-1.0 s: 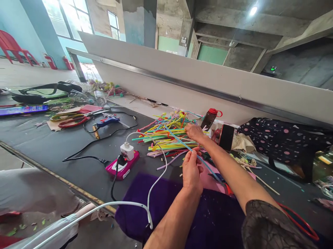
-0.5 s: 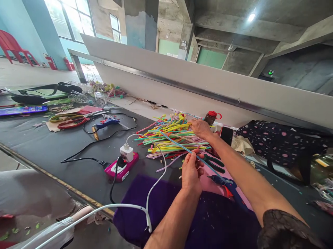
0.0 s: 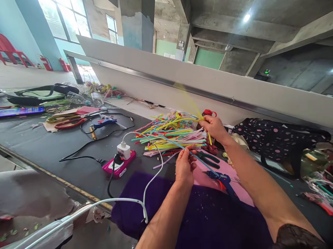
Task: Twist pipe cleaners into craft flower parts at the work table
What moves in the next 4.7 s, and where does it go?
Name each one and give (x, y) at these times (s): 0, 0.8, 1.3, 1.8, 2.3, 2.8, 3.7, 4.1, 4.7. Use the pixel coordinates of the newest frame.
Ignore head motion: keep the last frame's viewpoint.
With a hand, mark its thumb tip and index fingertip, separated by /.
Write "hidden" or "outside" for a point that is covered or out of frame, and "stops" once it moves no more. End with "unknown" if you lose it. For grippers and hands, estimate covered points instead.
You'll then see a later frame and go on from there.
light blue pipe cleaner: (184, 149) (170, 158) stops
bunch of yellow pipe cleaners: (200, 118) (223, 167) (205, 189) (214, 207) (207, 196) (205, 193) (208, 191) stops
green-handled pliers: (208, 158) (208, 158) (208, 158) (208, 158) (207, 155) (208, 150) (311, 225) (313, 223) (306, 204)
left hand: (189, 149)/(190, 147) (214, 160)/(216, 155) (212, 157)/(217, 161) (228, 173)/(231, 179) (213, 162)/(215, 163) (211, 161)/(212, 161) (215, 162)/(217, 162) stops
right hand: (199, 123)/(199, 127) (224, 173)/(220, 175) (214, 198)/(208, 202) (243, 183)/(235, 180) (213, 161)/(213, 153) (215, 159)/(212, 147) (320, 242)/outside (317, 237)/(332, 233) (309, 216)/(320, 213)

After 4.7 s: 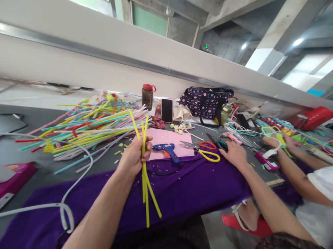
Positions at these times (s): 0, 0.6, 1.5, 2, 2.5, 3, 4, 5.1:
bunch of yellow pipe cleaners: (144, 168) (144, 169) (144, 173) (146, 179) (148, 181) (148, 183) (164, 184) (171, 187)
green-handled pliers: (220, 143) (222, 150) stops
left hand: (149, 140)/(151, 139) (148, 139)/(150, 140) (155, 141)/(158, 146) (164, 148)/(168, 155) (167, 151)/(171, 160) (168, 153)/(173, 161) (177, 162)/(182, 174) (175, 166)/(182, 177)
right hand: (222, 150)/(227, 145) (200, 157)/(198, 154) (173, 146)/(171, 144) (166, 139)/(161, 142) (170, 137)/(163, 140) (170, 138)/(166, 142) (177, 135)/(174, 135) (179, 134)/(178, 136)

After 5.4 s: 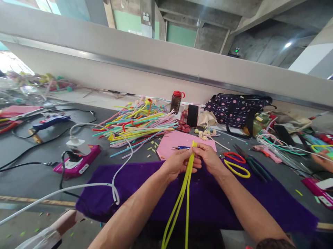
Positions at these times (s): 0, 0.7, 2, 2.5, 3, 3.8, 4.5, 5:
bunch of yellow pipe cleaners: (185, 187) (178, 189) (178, 189) (178, 180) (194, 169) (193, 161) (190, 157) (187, 155)
left hand: (194, 152)/(198, 158) (193, 153)/(194, 158) (197, 155)/(198, 160) (197, 155)/(199, 163) (202, 164)/(203, 172) (196, 156)/(200, 164) (193, 151)/(198, 159) (190, 150)/(194, 156)
right hand: (194, 149)/(194, 152) (193, 150)/(189, 143) (194, 148)/(191, 151) (210, 137)/(208, 138) (218, 133)/(215, 136) (215, 135)/(213, 137) (214, 136)/(212, 138) (212, 136)/(212, 139)

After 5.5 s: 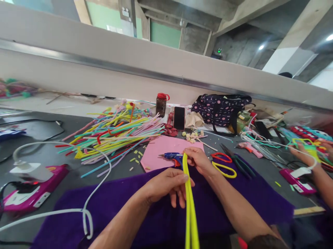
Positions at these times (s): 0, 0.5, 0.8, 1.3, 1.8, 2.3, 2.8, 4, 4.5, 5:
bunch of yellow pipe cleaners: (189, 194) (173, 194) (171, 200) (180, 207) (175, 216) (172, 218) (168, 218) (170, 205) (145, 187) (115, 172)
single yellow pipe cleaner: hidden hidden hidden hidden hidden hidden hidden hidden (163, 185) (169, 188)
left hand: (188, 176)/(194, 187) (183, 165)/(188, 174) (182, 162)/(187, 172) (183, 166)/(188, 173) (185, 168)/(188, 173) (183, 166)/(185, 169) (185, 169)/(186, 172) (185, 168)/(187, 173) (166, 156)/(168, 162) (168, 152)/(168, 153)
right hand: (185, 150)/(184, 154) (185, 150)/(182, 154) (186, 151)/(184, 154) (184, 153)/(182, 158) (185, 154)/(184, 157) (186, 153)/(183, 157) (182, 159)/(184, 162) (187, 153)/(184, 154) (189, 150)/(186, 155) (192, 148)/(188, 152)

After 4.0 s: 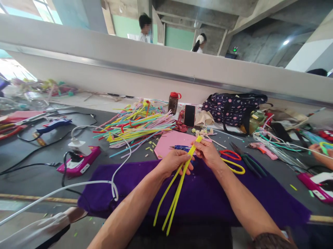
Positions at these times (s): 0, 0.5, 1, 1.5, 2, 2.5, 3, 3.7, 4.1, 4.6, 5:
bunch of yellow pipe cleaners: (178, 181) (158, 165) (135, 152) stops
single yellow pipe cleaner: hidden (172, 169) (177, 172) (180, 173) (175, 177) (176, 161) (170, 165) (173, 161) (173, 161) (172, 159) (175, 161)
left hand: (192, 155)/(194, 160) (176, 144)/(177, 149) (178, 141)/(178, 142) (189, 149)/(187, 154) (190, 151)/(188, 156) (186, 144)/(185, 147) (187, 145)/(187, 146) (189, 147)/(188, 147) (189, 148)/(188, 149) (184, 141)/(183, 144) (189, 148)/(188, 150)
right hand: (195, 143)/(192, 145) (197, 141)/(194, 145) (199, 139)/(196, 143) (200, 139)/(198, 134) (193, 147)/(188, 145) (192, 149)/(187, 148) (191, 148)/(187, 144) (189, 150)/(185, 146) (191, 151)/(184, 144) (190, 150)/(188, 148) (196, 144)/(195, 142)

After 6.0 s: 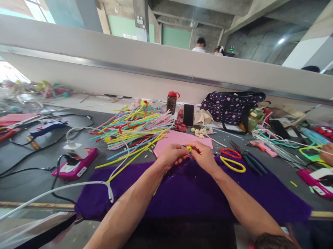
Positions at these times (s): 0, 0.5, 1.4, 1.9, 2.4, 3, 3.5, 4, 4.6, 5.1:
single yellow pipe cleaner: (173, 165) (177, 160) (180, 158) (185, 156) (189, 153) (189, 153) (190, 154) (188, 153) (188, 153) (190, 156)
left hand: (189, 151)/(186, 155) (192, 149)/(189, 152) (193, 150)/(193, 153) (194, 149)/(191, 154) (193, 151)/(193, 155) (193, 155)/(194, 157) (192, 154)/(191, 155) (193, 151)/(190, 155) (192, 150)/(189, 154) (194, 155)/(190, 159)
right hand: (192, 151)/(185, 145) (201, 140)/(198, 141) (201, 139)/(198, 142) (202, 138)/(198, 142) (198, 142)/(191, 139) (197, 151)/(192, 151) (199, 154)/(194, 156) (196, 153)/(192, 152) (194, 154)/(189, 151) (196, 153)/(196, 154)

